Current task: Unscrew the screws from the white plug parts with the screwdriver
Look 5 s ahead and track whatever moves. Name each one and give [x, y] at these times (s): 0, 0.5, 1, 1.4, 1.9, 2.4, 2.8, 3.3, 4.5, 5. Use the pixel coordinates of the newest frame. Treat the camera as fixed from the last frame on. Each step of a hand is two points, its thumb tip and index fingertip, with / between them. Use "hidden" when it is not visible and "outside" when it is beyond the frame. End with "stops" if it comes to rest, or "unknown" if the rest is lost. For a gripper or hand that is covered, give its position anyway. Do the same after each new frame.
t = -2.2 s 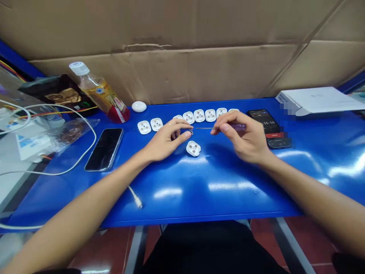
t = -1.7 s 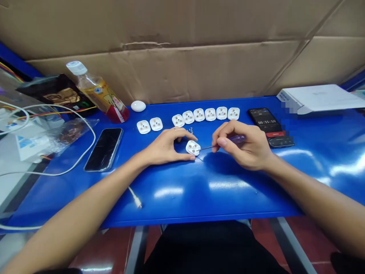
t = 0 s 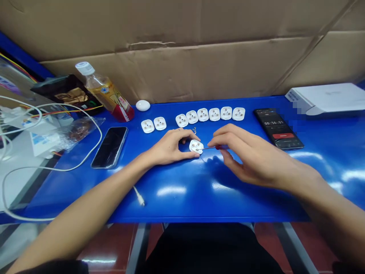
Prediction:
red-handled screwdriver: [220, 147] [222, 147] [223, 146] [223, 147] [222, 148] [222, 149] [222, 146] [222, 147] [223, 128] [224, 127]
white plug part: [196, 147] [196, 148] [196, 148] [196, 147] [196, 147] [196, 148] [196, 148] [196, 147] [197, 147] [171, 124]
left hand: [201, 156]/[200, 144] [201, 156]/[201, 143] [201, 156]/[200, 143] [200, 156]/[200, 143] [200, 156]/[200, 143] [200, 156]/[200, 143] [201, 156]/[200, 143] [200, 156]/[200, 142] [198, 148]/[191, 145] [173, 121]/[174, 117]
right hand: [220, 153]/[209, 147] [217, 150]/[213, 143] [218, 147]/[214, 139] [220, 149]/[213, 142] [221, 152]/[214, 147] [220, 152]/[217, 146] [218, 151]/[217, 144] [223, 150]/[218, 149] [223, 134]/[219, 131] [225, 132]/[222, 129]

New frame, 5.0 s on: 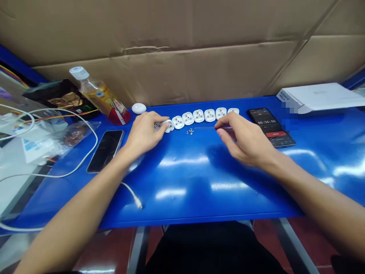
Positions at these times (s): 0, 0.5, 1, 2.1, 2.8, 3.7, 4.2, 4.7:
red-handled screwdriver: [218, 128] [219, 128] [218, 129] [215, 139] [217, 141] stops
white plug part: [178, 122] [178, 122] [178, 122] [187, 145] [191, 148] stops
left hand: [169, 123]/[170, 119] [172, 129]/[170, 117] [178, 128]/[179, 114] [194, 153]/[190, 141] [200, 157]/[197, 145] stops
right hand: [220, 133]/[217, 130] [222, 131]/[218, 129] [220, 133]/[216, 131] [213, 142]/[210, 141] [211, 144]/[216, 145] [217, 145]/[211, 138] [216, 144]/[208, 134] [213, 147]/[210, 138]

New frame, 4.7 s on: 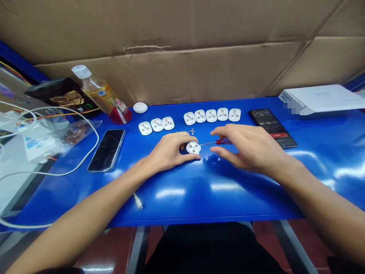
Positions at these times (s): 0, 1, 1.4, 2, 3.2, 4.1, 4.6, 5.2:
red-handled screwdriver: [220, 142] [220, 141] [221, 141] [221, 142] [218, 129] [221, 143] [219, 143] [219, 140]
left hand: [201, 157]/[199, 145] [201, 158]/[200, 145] [201, 157]/[200, 144] [200, 158]/[199, 144] [190, 130]/[199, 132] [196, 157]/[200, 139] [199, 156]/[200, 143] [199, 152]/[203, 141]
right hand: [215, 147]/[212, 138] [221, 145]/[214, 143] [221, 144]/[215, 141] [221, 145]/[214, 141] [220, 134]/[213, 131] [222, 143]/[213, 143] [212, 143]/[223, 146] [216, 142]/[216, 141]

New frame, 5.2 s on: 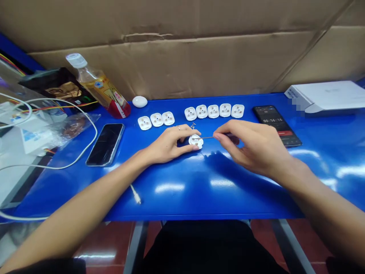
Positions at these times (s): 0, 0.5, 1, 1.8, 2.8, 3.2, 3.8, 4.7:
red-handled screwdriver: [221, 136] [220, 136] [222, 137] [222, 137] [221, 138] [223, 136] [225, 126] [219, 128]
left hand: [200, 149]/[204, 137] [199, 150]/[205, 137] [199, 151]/[205, 137] [199, 151]/[206, 137] [199, 151]/[206, 137] [199, 150]/[205, 137] [194, 133]/[200, 130] [193, 130]/[201, 128]
right hand: [218, 138]/[217, 138] [221, 141]/[216, 135] [220, 136]/[220, 130] [223, 137]/[219, 134] [223, 142]/[212, 138] [228, 139]/[220, 136] [227, 130]/[220, 128] [220, 132]/[211, 131]

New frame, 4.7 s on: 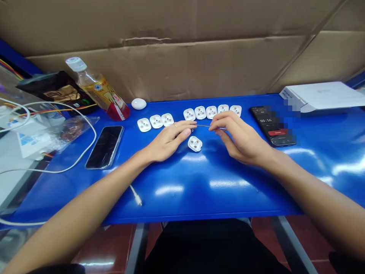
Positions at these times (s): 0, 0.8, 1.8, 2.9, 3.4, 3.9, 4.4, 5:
red-handled screwdriver: [218, 128] [223, 140] [219, 144] [221, 141] [219, 139] [220, 141] stops
left hand: [192, 131]/[200, 128] [197, 153]/[200, 131] [200, 151]/[202, 142] [199, 150]/[201, 141] stops
right hand: [219, 132]/[209, 132] [226, 143]/[217, 144] [217, 147]/[220, 152] [217, 144]/[211, 136] [219, 143]/[214, 136] [218, 141]/[216, 135] [217, 141]/[214, 133] [218, 150]/[212, 145]

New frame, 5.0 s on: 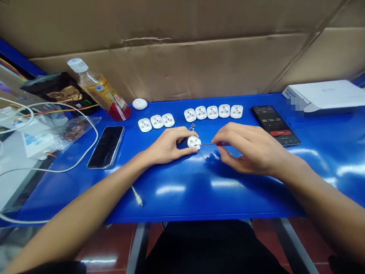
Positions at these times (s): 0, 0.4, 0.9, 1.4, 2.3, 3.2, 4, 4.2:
red-handled screwdriver: [220, 143] [221, 143] [221, 142] [220, 142] [218, 126] [223, 124] [222, 129] [222, 128]
white plug part: [194, 143] [195, 144] [194, 144] [194, 144] [194, 144] [181, 118] stops
left hand: [199, 151]/[201, 140] [199, 151]/[201, 140] [199, 153]/[201, 135] [198, 153]/[201, 137] [190, 128]/[199, 132] [185, 114]/[183, 113] [193, 112]/[192, 110] [193, 110]/[189, 109]
right hand: [218, 151]/[213, 146] [222, 148]/[214, 145] [224, 146]/[217, 144] [221, 147]/[212, 144] [220, 131]/[212, 126] [225, 129]/[216, 124] [221, 133]/[213, 127] [222, 132]/[213, 126]

